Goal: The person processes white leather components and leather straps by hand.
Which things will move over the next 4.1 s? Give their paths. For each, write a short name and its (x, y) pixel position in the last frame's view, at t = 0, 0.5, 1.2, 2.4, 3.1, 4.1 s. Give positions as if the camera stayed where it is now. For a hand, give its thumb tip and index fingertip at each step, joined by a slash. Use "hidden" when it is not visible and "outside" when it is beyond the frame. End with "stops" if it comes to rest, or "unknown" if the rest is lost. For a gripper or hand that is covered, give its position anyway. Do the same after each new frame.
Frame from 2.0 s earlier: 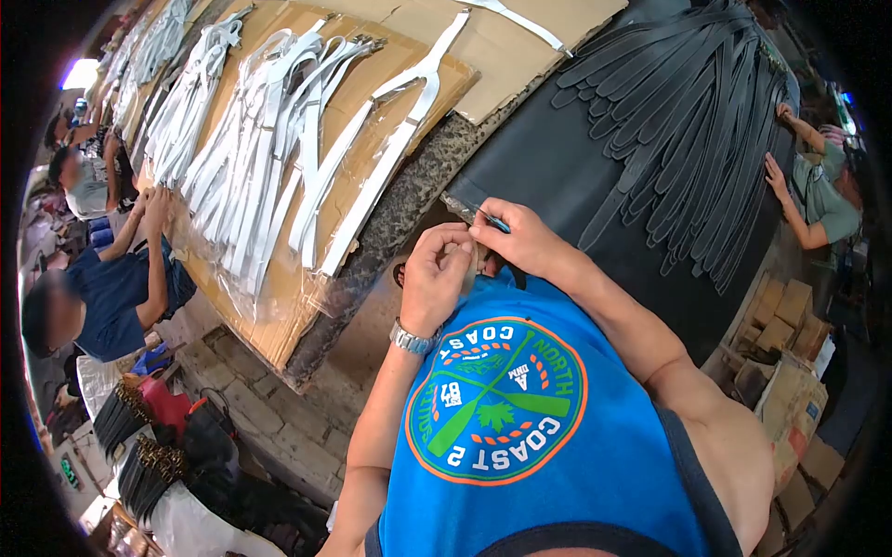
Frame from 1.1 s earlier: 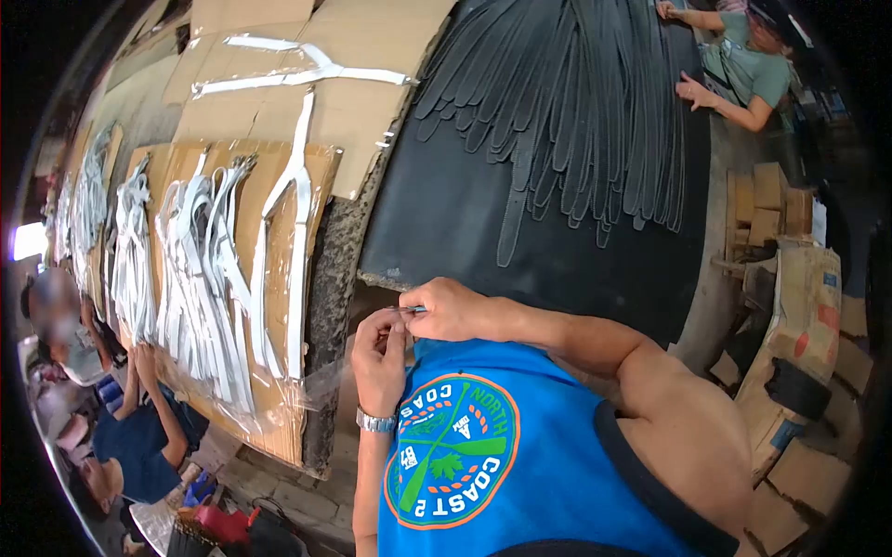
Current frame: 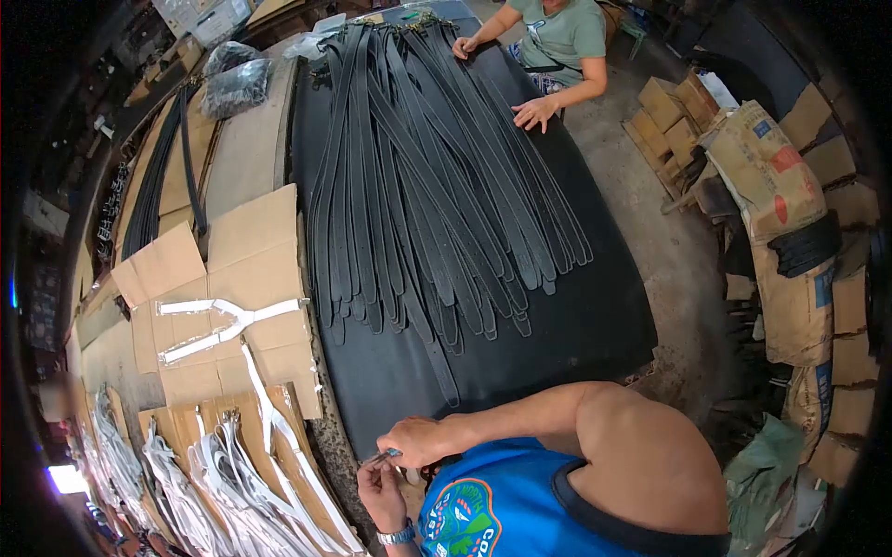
roll of clear tape: (410, 476) (396, 443) (378, 397) (372, 401) stops
blue thread snips: (386, 455) (441, 387) (461, 388) (373, 383) stops
left hand: (386, 465)/(386, 463) (377, 390)/(372, 386) (383, 405)/(362, 394) outside (365, 556)/(355, 555) (346, 547)/(329, 545)
right hand: (395, 464)/(388, 452) (439, 398)/(443, 382) (465, 395)/(464, 381) (382, 437)/(370, 411) (380, 530)/(363, 520) (333, 524)/(330, 517)

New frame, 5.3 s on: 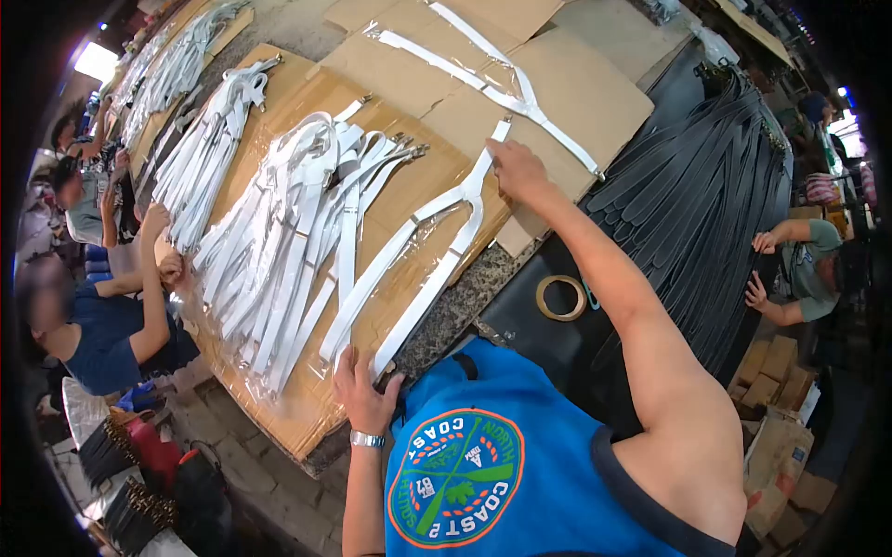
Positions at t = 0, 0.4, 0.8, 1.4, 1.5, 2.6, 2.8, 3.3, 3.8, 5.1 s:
white Y-shaped suspenders: (457, 244) (455, 249) (427, 261) (454, 228) (460, 220) (434, 264) (434, 261) (442, 258) (442, 232) (466, 223)
left hand: (398, 377)/(369, 353) (419, 337)/(411, 315) (372, 368)/(374, 349) (334, 312)/(336, 292) (345, 281)/(344, 265) (298, 373)/(291, 370) (295, 382)/(291, 378) (320, 375)/(305, 370) (316, 365)/(310, 366) (275, 386)/(273, 384)
right hand: (501, 166)/(489, 143) (500, 172)/(485, 160) (495, 149)/(493, 148) (476, 104)/(478, 103) (479, 108)/(480, 107) (353, 342)/(333, 329) (339, 368)/(310, 353) (324, 353)/(312, 338) (305, 287)/(299, 276) (408, 281)/(410, 274)

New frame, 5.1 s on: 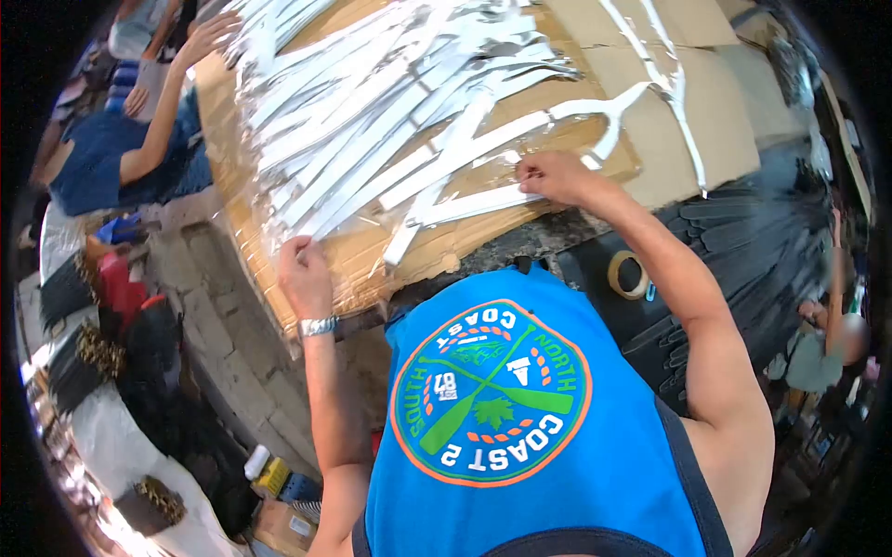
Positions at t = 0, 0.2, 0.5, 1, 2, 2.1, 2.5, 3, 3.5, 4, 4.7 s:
white Y-shaped suspenders: (587, 164) (575, 161) (581, 157) (569, 160) (573, 170) (574, 165) (566, 154) (571, 153) (572, 154) stops
left hand: (309, 246)/(306, 243) (313, 244)/(309, 242) (315, 246)/(311, 247) (421, 225)/(415, 195) (441, 282)/(437, 277) (436, 277)/(433, 276) (407, 253)/(411, 246) (388, 243)/(396, 235) (347, 255)/(348, 245) (441, 211)/(444, 223) (449, 247)/(441, 235)
right hand: (518, 189)/(519, 183) (509, 196)/(506, 184) (547, 201)/(538, 182) (621, 119)/(645, 111) (613, 102)/(619, 102) (621, 99)/(623, 103) (623, 93)/(622, 95) (628, 95)/(626, 97) (636, 96)/(635, 97) (458, 256)/(457, 215) (505, 207)/(507, 202)

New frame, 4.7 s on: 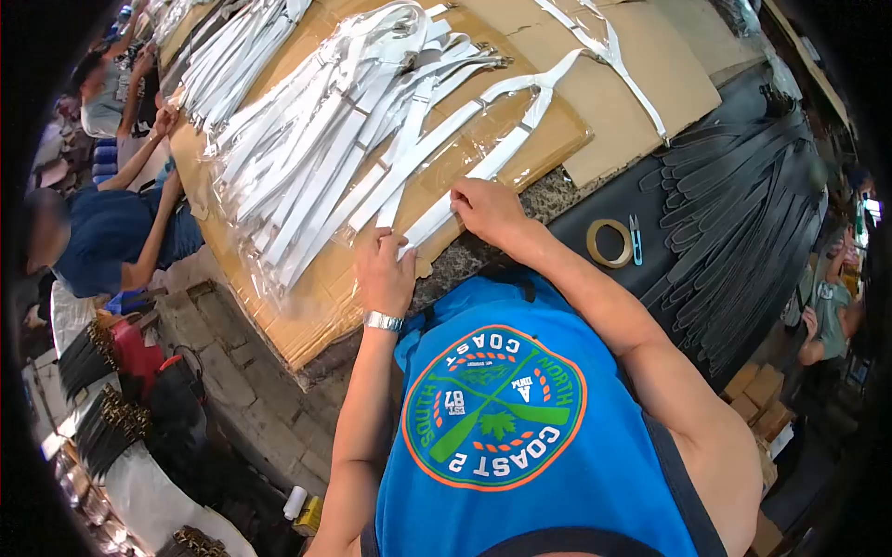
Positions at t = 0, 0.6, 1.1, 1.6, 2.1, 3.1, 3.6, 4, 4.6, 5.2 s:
left hand: (413, 253)/(403, 243) (418, 237)/(405, 215) (427, 237)/(415, 230) (433, 254)/(425, 234) (438, 271)/(454, 233) (414, 293)/(411, 263) (453, 243)/(449, 237) (441, 249)/(437, 245) stops
right hand: (456, 202)/(458, 198) (622, 199)/(619, 197) (608, 176)/(607, 184) (574, 198)/(575, 189) (477, 216)/(511, 167) (470, 222)/(499, 166) (493, 219)/(521, 166) (511, 215)/(515, 218) (450, 246)/(456, 241) (452, 238)/(462, 234)

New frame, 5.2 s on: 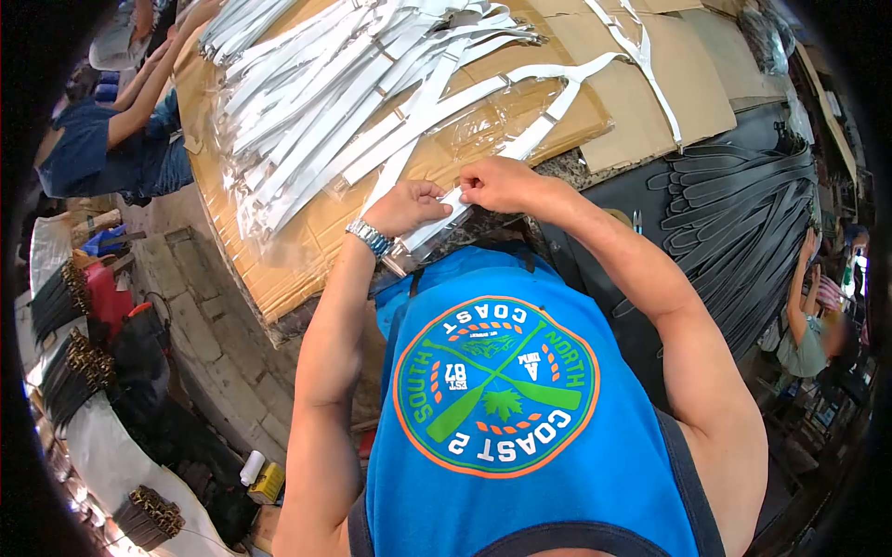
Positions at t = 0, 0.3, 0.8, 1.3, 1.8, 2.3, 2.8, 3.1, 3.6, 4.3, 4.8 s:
left hand: (450, 213)/(446, 204) (450, 211)/(445, 205) (447, 212)/(441, 207) (421, 228)/(415, 223) (385, 233)/(391, 224) (373, 231)/(362, 219) (347, 183)/(332, 176) (349, 191)/(322, 175) (340, 179)/(333, 182) (340, 195)/(338, 190) (335, 190)/(332, 191)
right hand: (463, 198)/(473, 196) (464, 198)/(472, 194) (477, 191)/(486, 177) (462, 198)/(463, 187) (461, 187)/(457, 164) (624, 177)/(629, 169) (637, 164)/(633, 167) (637, 164)/(635, 168) (530, 150)/(532, 135) (404, 173)/(396, 145) (362, 193)/(352, 142)

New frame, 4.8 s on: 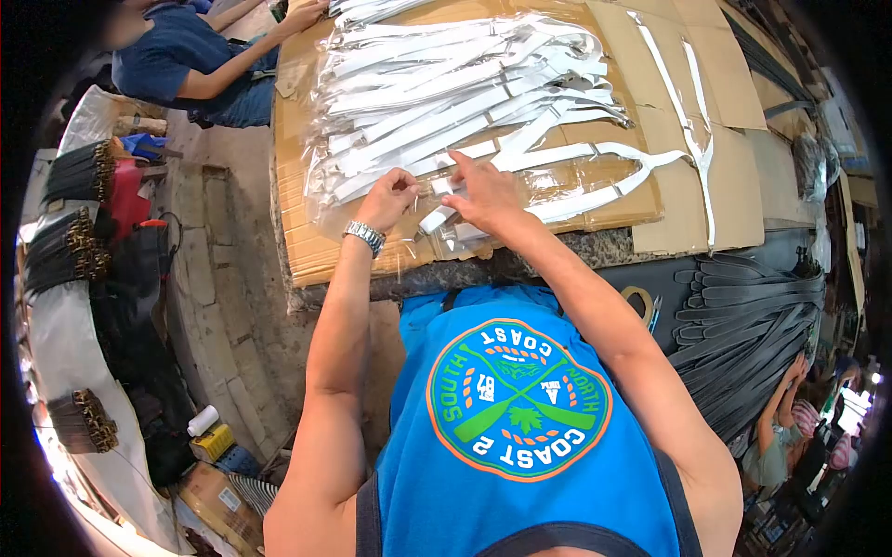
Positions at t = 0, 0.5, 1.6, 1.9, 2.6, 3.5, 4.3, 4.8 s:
white Y-shaped suspenders: (602, 196) (601, 197) (603, 195) (604, 194) (622, 186) (598, 198) (651, 206) (636, 150)
left hand: (418, 187)/(414, 188) (410, 190)/(403, 183) (461, 184)/(455, 173) (460, 184)/(456, 173) (461, 185)/(460, 169) (518, 218)/(518, 167) (558, 243)/(552, 174) (640, 262)/(639, 212)
right hand: (447, 200)/(454, 151) (467, 176)/(464, 135) (473, 167)/(485, 170) (480, 170)/(491, 170) (527, 155)/(541, 158) (690, 166)/(695, 158) (819, 151)/(821, 144) unknown

